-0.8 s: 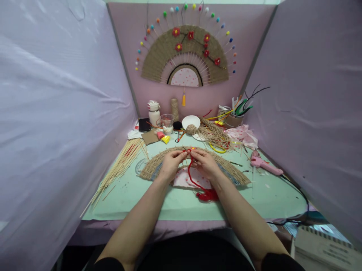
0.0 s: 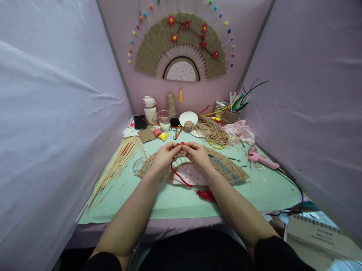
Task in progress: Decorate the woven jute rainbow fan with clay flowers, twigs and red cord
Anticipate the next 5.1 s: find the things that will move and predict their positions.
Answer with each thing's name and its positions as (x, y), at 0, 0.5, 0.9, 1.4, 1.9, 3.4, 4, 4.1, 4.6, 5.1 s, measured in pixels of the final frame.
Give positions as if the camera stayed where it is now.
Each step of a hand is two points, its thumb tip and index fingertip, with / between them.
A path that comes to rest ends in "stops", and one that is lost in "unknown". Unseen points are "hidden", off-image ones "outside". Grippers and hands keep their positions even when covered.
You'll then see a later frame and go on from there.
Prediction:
red pipe cleaner cord: (173, 169) (170, 172) (170, 173) (172, 171) (171, 174) (173, 173) (173, 177) stops
left hand: (185, 144)/(181, 148) (184, 151)/(181, 154) (185, 149)/(183, 152) (184, 148)/(182, 153) (184, 152)/(181, 158) (182, 150)/(182, 155) (184, 154)/(183, 158) stops
right hand: (181, 145)/(181, 145) (183, 148)/(183, 150) (182, 148)/(183, 150) (182, 149)/(181, 150) (183, 152)/(180, 152) (186, 147)/(182, 150) (184, 149)/(184, 153) (186, 146)/(182, 151) (184, 149)/(185, 152) (184, 152)/(183, 152)

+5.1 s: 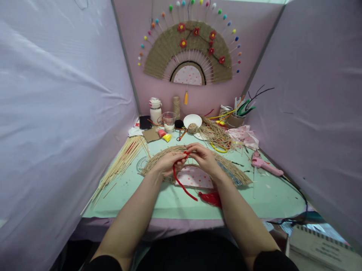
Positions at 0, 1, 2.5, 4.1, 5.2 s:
red pipe cleaner cord: (175, 176) (177, 177) (192, 174) (197, 168) (177, 168)
left hand: (189, 154)/(185, 159) (190, 153)/(189, 157) (185, 149)/(183, 150) stops

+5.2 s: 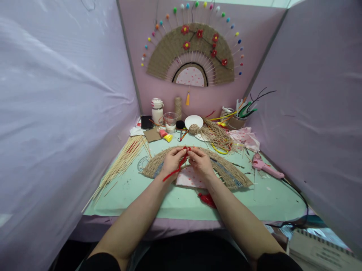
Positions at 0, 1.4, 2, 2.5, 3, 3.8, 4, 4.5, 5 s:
red pipe cleaner cord: (179, 168) (177, 173) (183, 172) (178, 167) (178, 167) (185, 173) (188, 175) (181, 165) (185, 171)
left hand: (188, 149)/(186, 149) (191, 151)/(188, 152) (191, 150)/(187, 151) (189, 150)/(186, 150) (190, 151)/(188, 152) (189, 151)/(189, 152) (190, 154)/(192, 154) (188, 148)/(187, 150) (190, 150)/(189, 151)

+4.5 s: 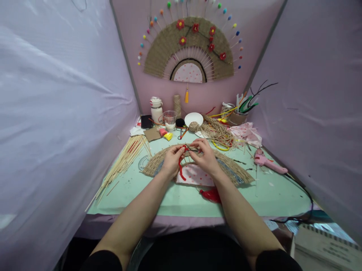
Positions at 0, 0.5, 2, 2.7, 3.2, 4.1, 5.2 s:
red pipe cleaner cord: (180, 163) (184, 168) (180, 166) (189, 162) (199, 179) (198, 169) (192, 164)
left hand: (187, 146)/(186, 147) (189, 148)/(188, 149) (189, 149)/(186, 150) (190, 152)/(187, 149) (189, 158)/(189, 157) (190, 152)/(189, 152) (189, 153)/(188, 152)
right hand: (190, 151)/(190, 146) (190, 150)/(190, 152) (185, 155)/(185, 158) (190, 150)/(189, 153) (189, 155)/(190, 159) (188, 156)/(191, 159) (187, 155)/(189, 155)

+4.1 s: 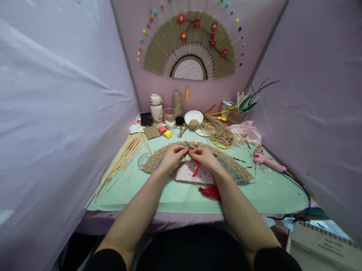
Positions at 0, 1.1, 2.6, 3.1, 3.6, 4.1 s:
red pipe cleaner cord: (198, 166) (192, 162) (188, 152) (191, 143) (197, 148) (188, 146)
right hand: (188, 154)/(190, 157) (187, 152)/(189, 153) (188, 149)/(186, 148) (186, 149)/(187, 153) stops

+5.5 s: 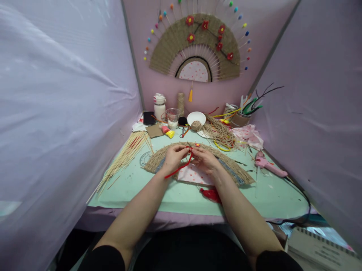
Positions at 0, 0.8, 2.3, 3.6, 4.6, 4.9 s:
red pipe cleaner cord: (186, 163) (184, 162) (179, 163) (191, 153) (185, 151) (190, 154)
right hand: (191, 150)/(191, 150) (192, 147)/(192, 148) (193, 153)/(191, 153) (193, 152)/(191, 152) (197, 144)/(192, 152) (194, 145)/(193, 146)

